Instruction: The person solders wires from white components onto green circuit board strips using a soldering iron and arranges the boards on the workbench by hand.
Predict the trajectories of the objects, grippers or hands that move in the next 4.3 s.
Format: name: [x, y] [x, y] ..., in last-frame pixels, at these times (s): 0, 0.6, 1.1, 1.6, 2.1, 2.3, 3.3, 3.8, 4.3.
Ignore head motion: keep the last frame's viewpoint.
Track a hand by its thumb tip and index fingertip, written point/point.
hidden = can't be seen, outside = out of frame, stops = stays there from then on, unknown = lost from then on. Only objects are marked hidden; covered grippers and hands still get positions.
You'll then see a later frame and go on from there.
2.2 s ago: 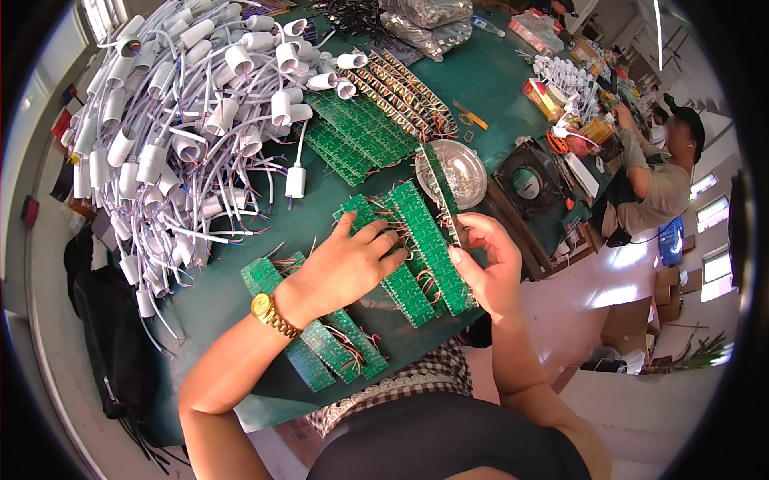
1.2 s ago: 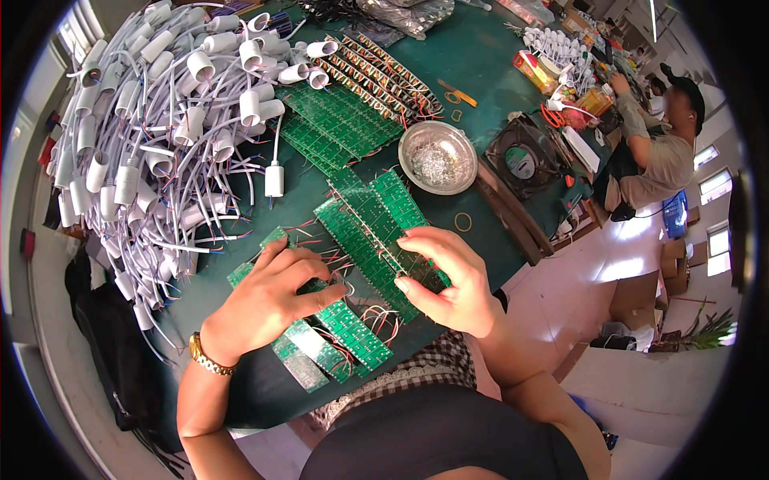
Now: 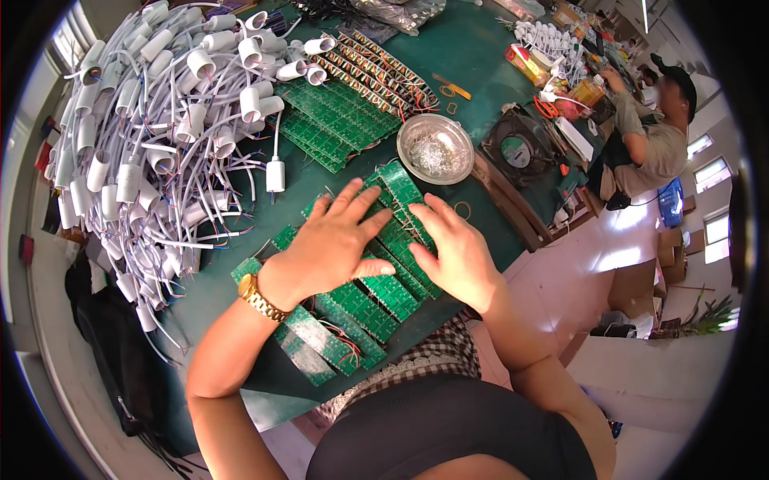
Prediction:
teal soldering gun: [572, 184] [572, 184] [572, 184] [572, 184] [565, 177] [567, 176] [611, 268] [489, 269] [515, 250]
white lamp socket with cable: [275, 176] [275, 176] [275, 176] [275, 176] [284, 173] [103, 217] hidden hidden hidden
green circuit board strip: [413, 220] [415, 217] [401, 230] [414, 220] stops
green circuit board strip: [351, 300] [355, 302] [329, 265] [342, 244] [360, 259] stops
green circuit board strip: [327, 312] [337, 315] [298, 292] [314, 275] [337, 292] [337, 292] [337, 292] [342, 287] [337, 259]
left hand: [392, 276]/[386, 210] [383, 298]/[386, 218] [362, 360]/[374, 303] [384, 355]/[395, 294] [275, 178]/[285, 158] [113, 220]/[112, 169] [299, 316]/[312, 300] [336, 317]/[321, 294] [359, 320]/[386, 276]
right hand: [415, 246]/[418, 207] [427, 250]/[432, 209] [416, 250]/[420, 213] [466, 227]/[465, 198] [557, 182]/[562, 195] [552, 178]/[560, 196] [584, 266]/[600, 250] [449, 310]/[454, 265] [480, 282]/[486, 248]

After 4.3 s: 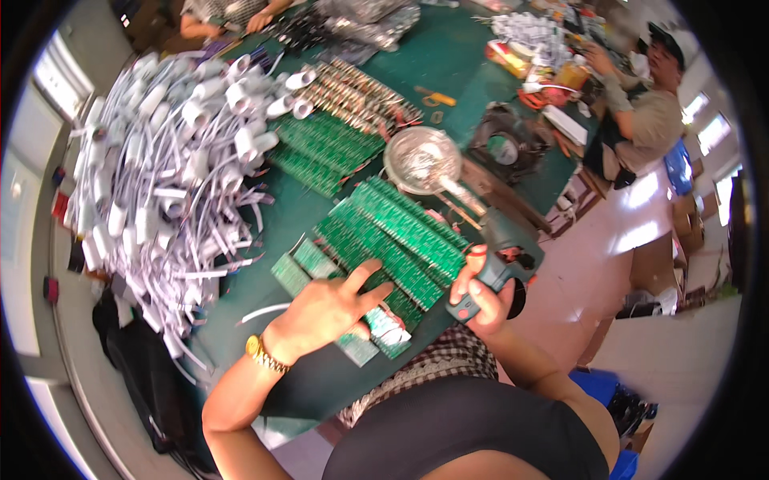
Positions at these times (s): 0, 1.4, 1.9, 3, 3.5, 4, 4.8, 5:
green circuit board strip: [336, 278] [334, 301] stops
left hand: [365, 332]/[384, 288] [383, 369]/[371, 290] [362, 367]/[364, 292] [358, 365]/[370, 299] [320, 337]/[332, 297] [329, 287]/[336, 281] [342, 287]/[345, 279] [341, 285]/[347, 279]
right hand: [473, 282]/[475, 249] [466, 264]/[462, 240] [467, 263]/[465, 250] [467, 263]/[465, 237] [461, 263]/[459, 238] [468, 264]/[467, 242] [466, 263]/[463, 246] [466, 264]/[462, 238]

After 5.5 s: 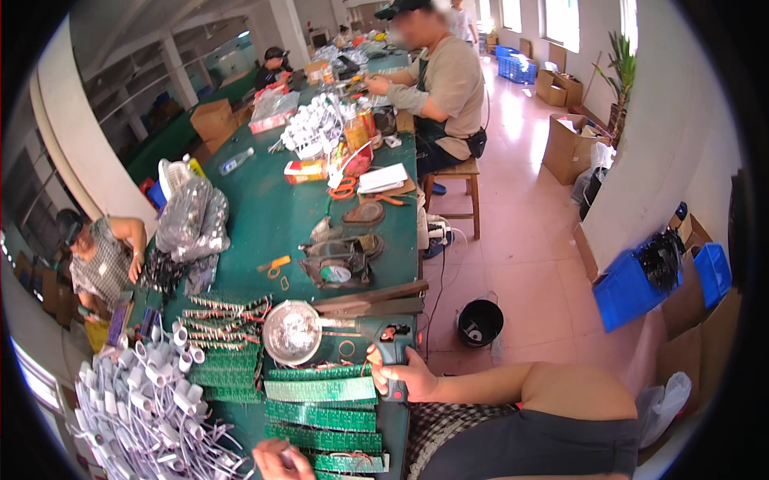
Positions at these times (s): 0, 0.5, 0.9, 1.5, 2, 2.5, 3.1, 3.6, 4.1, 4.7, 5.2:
teal soldering gun: [387, 336] [363, 351] [314, 421] [339, 430] [344, 426] [350, 420] [345, 427] [340, 432] [335, 443] [337, 440] [340, 438]
white lamp socket with cable: [286, 458] [278, 472] outside [282, 476] hidden hidden [277, 474] stops
left hand: [288, 447]/[285, 443] outside [276, 473]/[272, 472] stops
right hand: [382, 371]/[372, 357] [379, 394]/[358, 370] [341, 456]/[316, 436] [359, 461]/[347, 449] [365, 457]/[360, 446] [374, 455]/[359, 444] [370, 458]/[359, 452] [363, 467]/[359, 454] [365, 470]/[326, 456] [366, 468]/[336, 458] [364, 464]/[343, 457]

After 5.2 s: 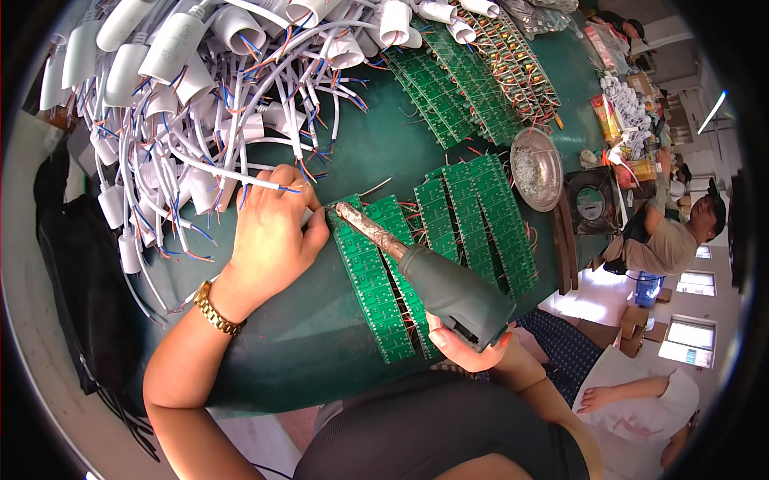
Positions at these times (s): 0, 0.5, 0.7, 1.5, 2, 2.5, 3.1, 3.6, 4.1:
teal soldering gun: [454, 292] [474, 266] [489, 268] [470, 277] [538, 277] [626, 315] [587, 253] [589, 270] [590, 262]
white lamp socket with cable: [306, 217] [301, 216] [300, 215] [305, 215] [303, 213] [283, 210] [280, 209] [292, 213] [285, 195]
left hand: [307, 216]/[306, 209] [305, 214]/[304, 207] [304, 214]/[303, 208] [310, 215]/[306, 208] [309, 213]/[304, 208] [296, 205]/[294, 203] [299, 204]/[296, 202] [300, 227]/[319, 192] [299, 236]/[316, 219]
right hand: [425, 333]/[432, 311] [447, 327]/[436, 278] [456, 327]/[446, 279] [436, 333]/[434, 293] [500, 327]/[495, 270] [587, 325]/[608, 280] [564, 273]/[569, 252] [563, 286]/[568, 261] [564, 281]/[568, 254]

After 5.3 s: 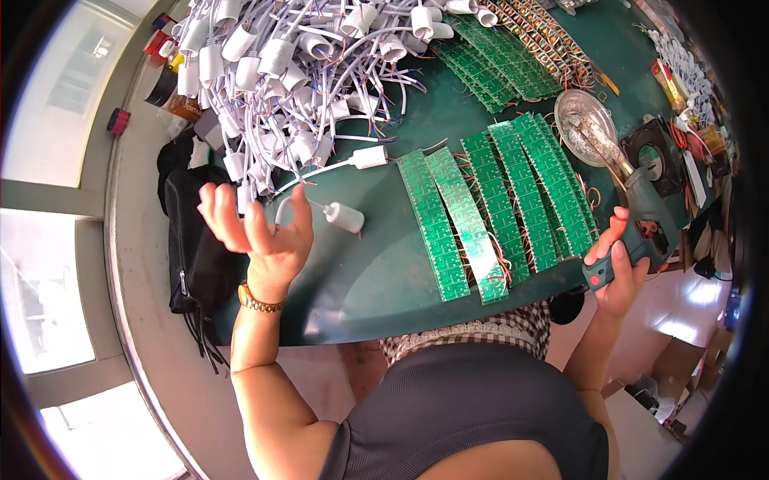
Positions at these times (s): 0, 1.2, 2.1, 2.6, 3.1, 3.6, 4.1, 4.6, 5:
teal soldering gun: [645, 214] [555, 227] [516, 223] [506, 231] [526, 226] [548, 215] [543, 219] [551, 213] [547, 208]
white lamp socket with cable: [344, 217] [365, 202] [389, 190] [388, 196] [389, 194] [388, 191] [388, 184] [385, 195] [376, 188]
left hand: [294, 190]/[253, 206] [370, 197]/[372, 189] [391, 186]/[393, 176] [391, 184]/[393, 174] [392, 184]/[394, 175] [390, 182]/[394, 173] stops
right hand: [618, 245]/[618, 209] [528, 279]/[522, 238] [494, 275]/[492, 243] [488, 279]/[499, 235] [495, 276]/[491, 251] [521, 266]/[516, 234] [517, 271]/[510, 230] [523, 259]/[518, 221] [521, 257]/[516, 219]

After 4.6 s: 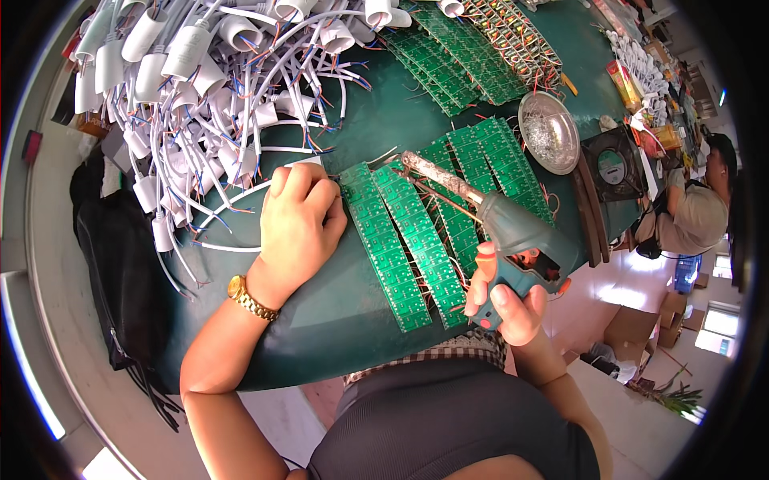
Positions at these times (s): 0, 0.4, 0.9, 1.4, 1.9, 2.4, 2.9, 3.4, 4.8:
teal soldering gun: [523, 236] [519, 231] [506, 244] [489, 253] [468, 259] [463, 260] [567, 255] [603, 296] [613, 239]
right hand: [494, 289]/[484, 243] [494, 288]/[482, 241] [475, 299]/[474, 277] [465, 310]/[457, 265] [444, 323]/[458, 271] [445, 321]/[458, 258] [539, 313]/[525, 254] [573, 311]/[576, 280] [582, 277]/[580, 233]

